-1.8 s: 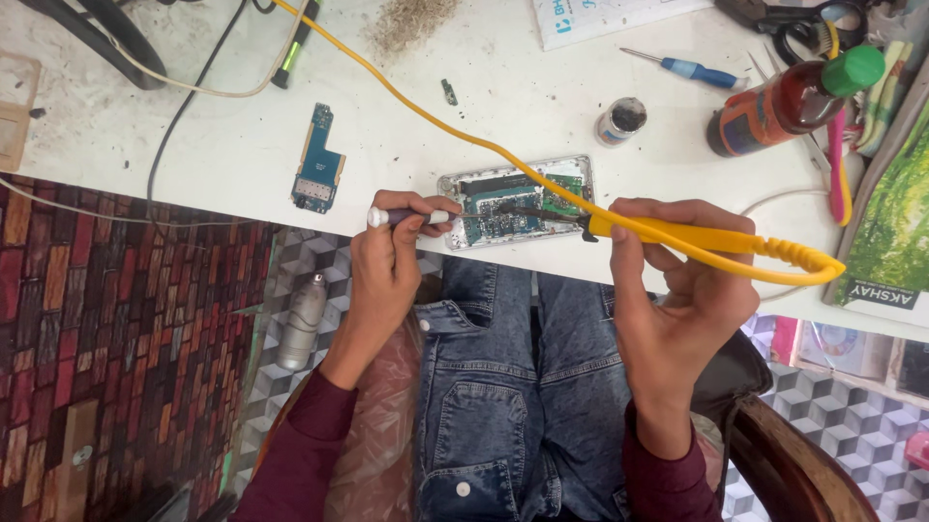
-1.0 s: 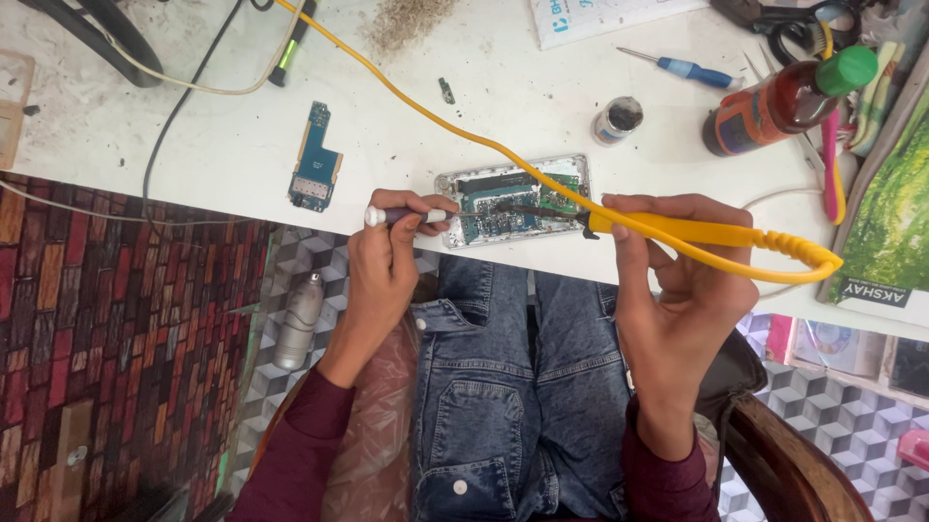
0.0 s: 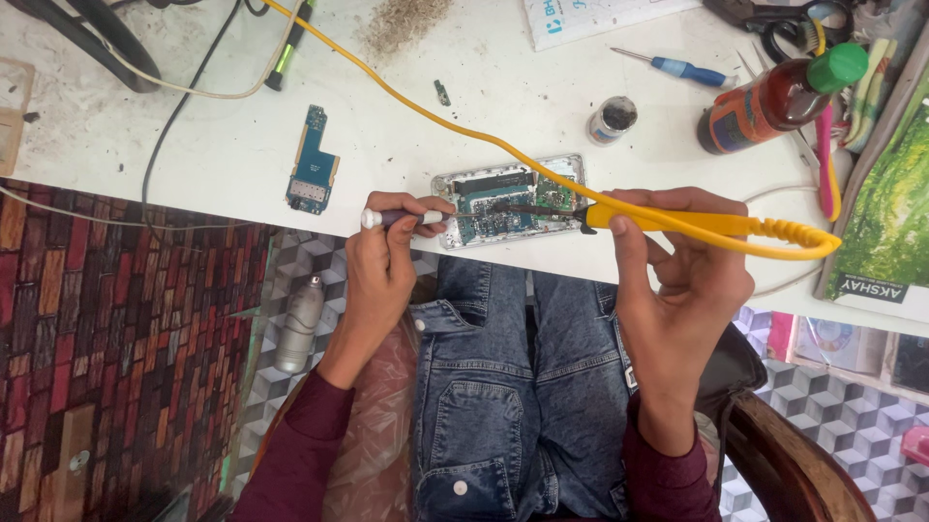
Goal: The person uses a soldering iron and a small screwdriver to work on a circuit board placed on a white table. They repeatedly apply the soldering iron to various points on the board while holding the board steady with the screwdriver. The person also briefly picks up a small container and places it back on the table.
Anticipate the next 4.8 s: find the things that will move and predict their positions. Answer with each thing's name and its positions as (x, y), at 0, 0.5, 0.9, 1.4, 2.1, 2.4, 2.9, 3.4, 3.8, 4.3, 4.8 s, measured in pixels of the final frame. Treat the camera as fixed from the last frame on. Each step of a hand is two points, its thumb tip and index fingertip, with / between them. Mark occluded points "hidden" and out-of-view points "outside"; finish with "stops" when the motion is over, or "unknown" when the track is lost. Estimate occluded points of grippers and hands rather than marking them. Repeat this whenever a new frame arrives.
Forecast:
yellow soldering iron: (656, 220) (655, 220) (653, 225) (652, 227) (653, 216) (650, 219) (628, 256) (635, 255) (622, 265) (635, 259) (623, 261)
right hand: (622, 219)/(660, 203) (621, 219)/(661, 192) (615, 224)/(653, 198) (617, 227)/(657, 211) (613, 218)/(655, 193) (612, 219)/(652, 195) (591, 258)/(631, 230) (599, 251)/(637, 231) (588, 263)/(626, 250) (593, 255)/(632, 240) (580, 254)/(618, 230)

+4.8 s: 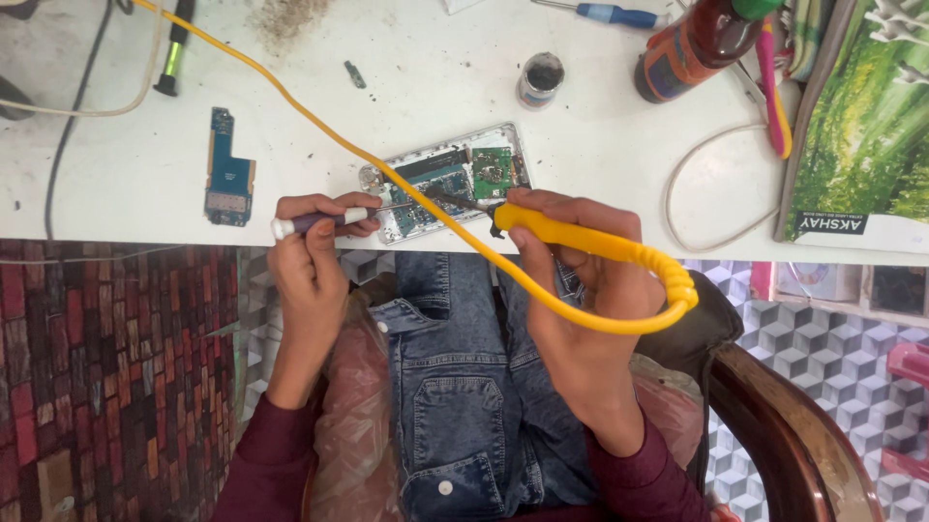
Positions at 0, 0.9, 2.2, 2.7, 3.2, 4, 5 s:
yellow soldering iron: (563, 233) (585, 174) (589, 176) (590, 177) (588, 178) (673, 183) (676, 137)
right hand: (519, 232)/(551, 201) (542, 184)/(572, 161) (544, 193)/(581, 161) (545, 187)/(579, 160) (544, 192)/(572, 169) (617, 174)/(668, 167) (639, 125)/(673, 132)

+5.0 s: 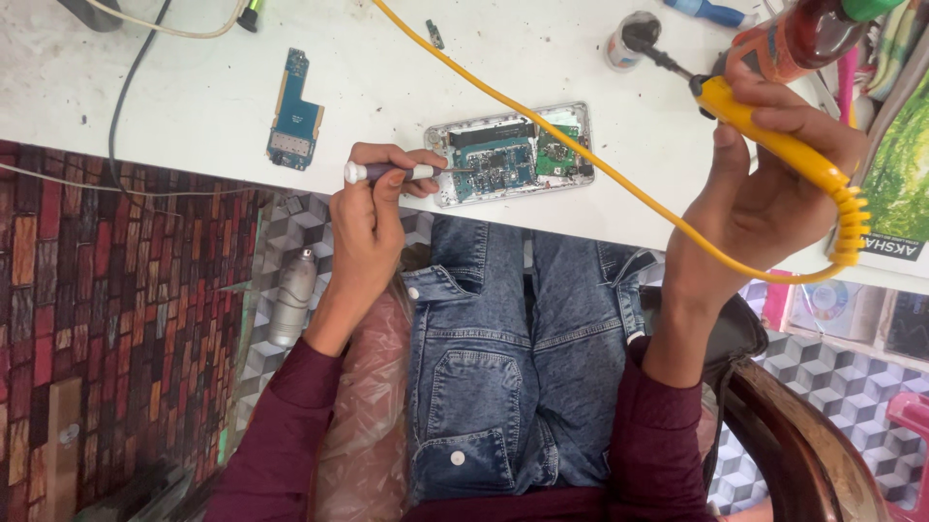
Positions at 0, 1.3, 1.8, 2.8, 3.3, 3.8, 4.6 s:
yellow soldering iron: (762, 130) (752, 153) (683, 142) (677, 143) (673, 145) (674, 147) (667, 178)
right hand: (722, 117)/(762, 124) (726, 157)/(793, 147) (651, 139)/(723, 107) (644, 142)/(716, 102) (644, 144)/(705, 118) (647, 142)/(704, 122) (634, 179)/(690, 163)

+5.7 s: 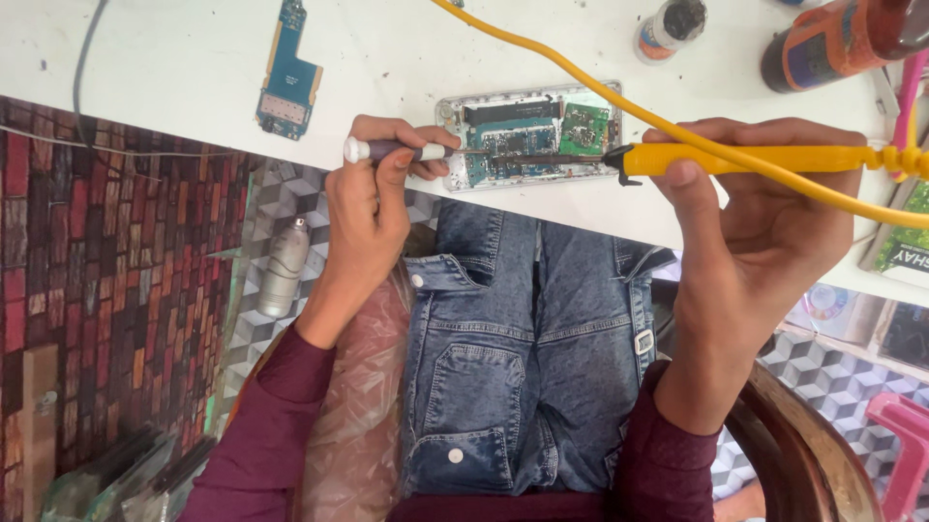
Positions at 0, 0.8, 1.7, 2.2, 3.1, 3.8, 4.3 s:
right hand: (673, 153)/(743, 141) (672, 153)/(742, 132) (674, 151)/(749, 123) (675, 151)/(747, 123) (673, 156)/(744, 139) (673, 160)/(751, 128) (671, 159)/(753, 125)

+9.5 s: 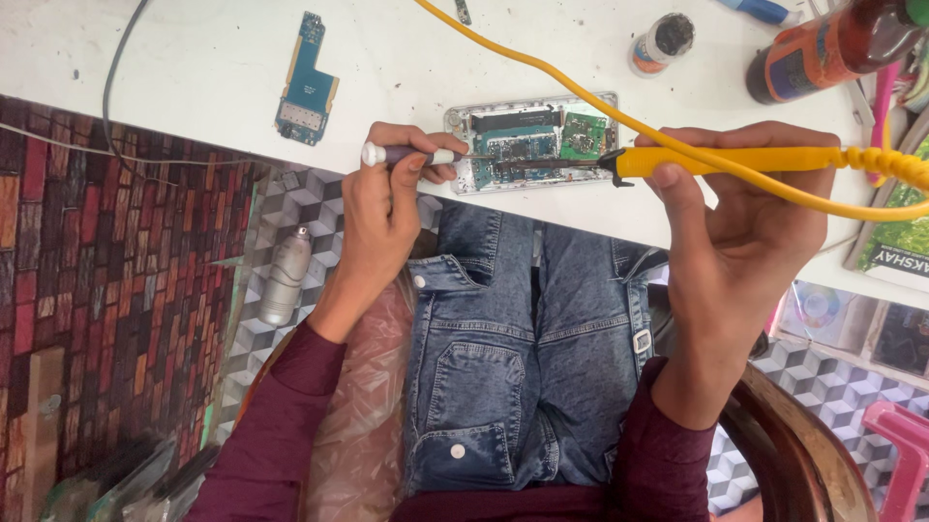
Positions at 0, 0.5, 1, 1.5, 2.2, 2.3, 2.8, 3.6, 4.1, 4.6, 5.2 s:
yellow soldering iron: (705, 161) (706, 160) (706, 159) (706, 160) (705, 160) (705, 160) (704, 160) (702, 159) (703, 160) (704, 169) (861, 163)
right hand: (662, 162)/(731, 137) (663, 164)/(734, 133) (663, 159)/(731, 137) (661, 164)/(735, 132) (659, 161)/(730, 134) (662, 162)/(733, 131) (660, 163)/(727, 138) (656, 160)/(726, 133) (658, 158)/(730, 131) (653, 167)/(724, 153) (847, 169)/(880, 158)

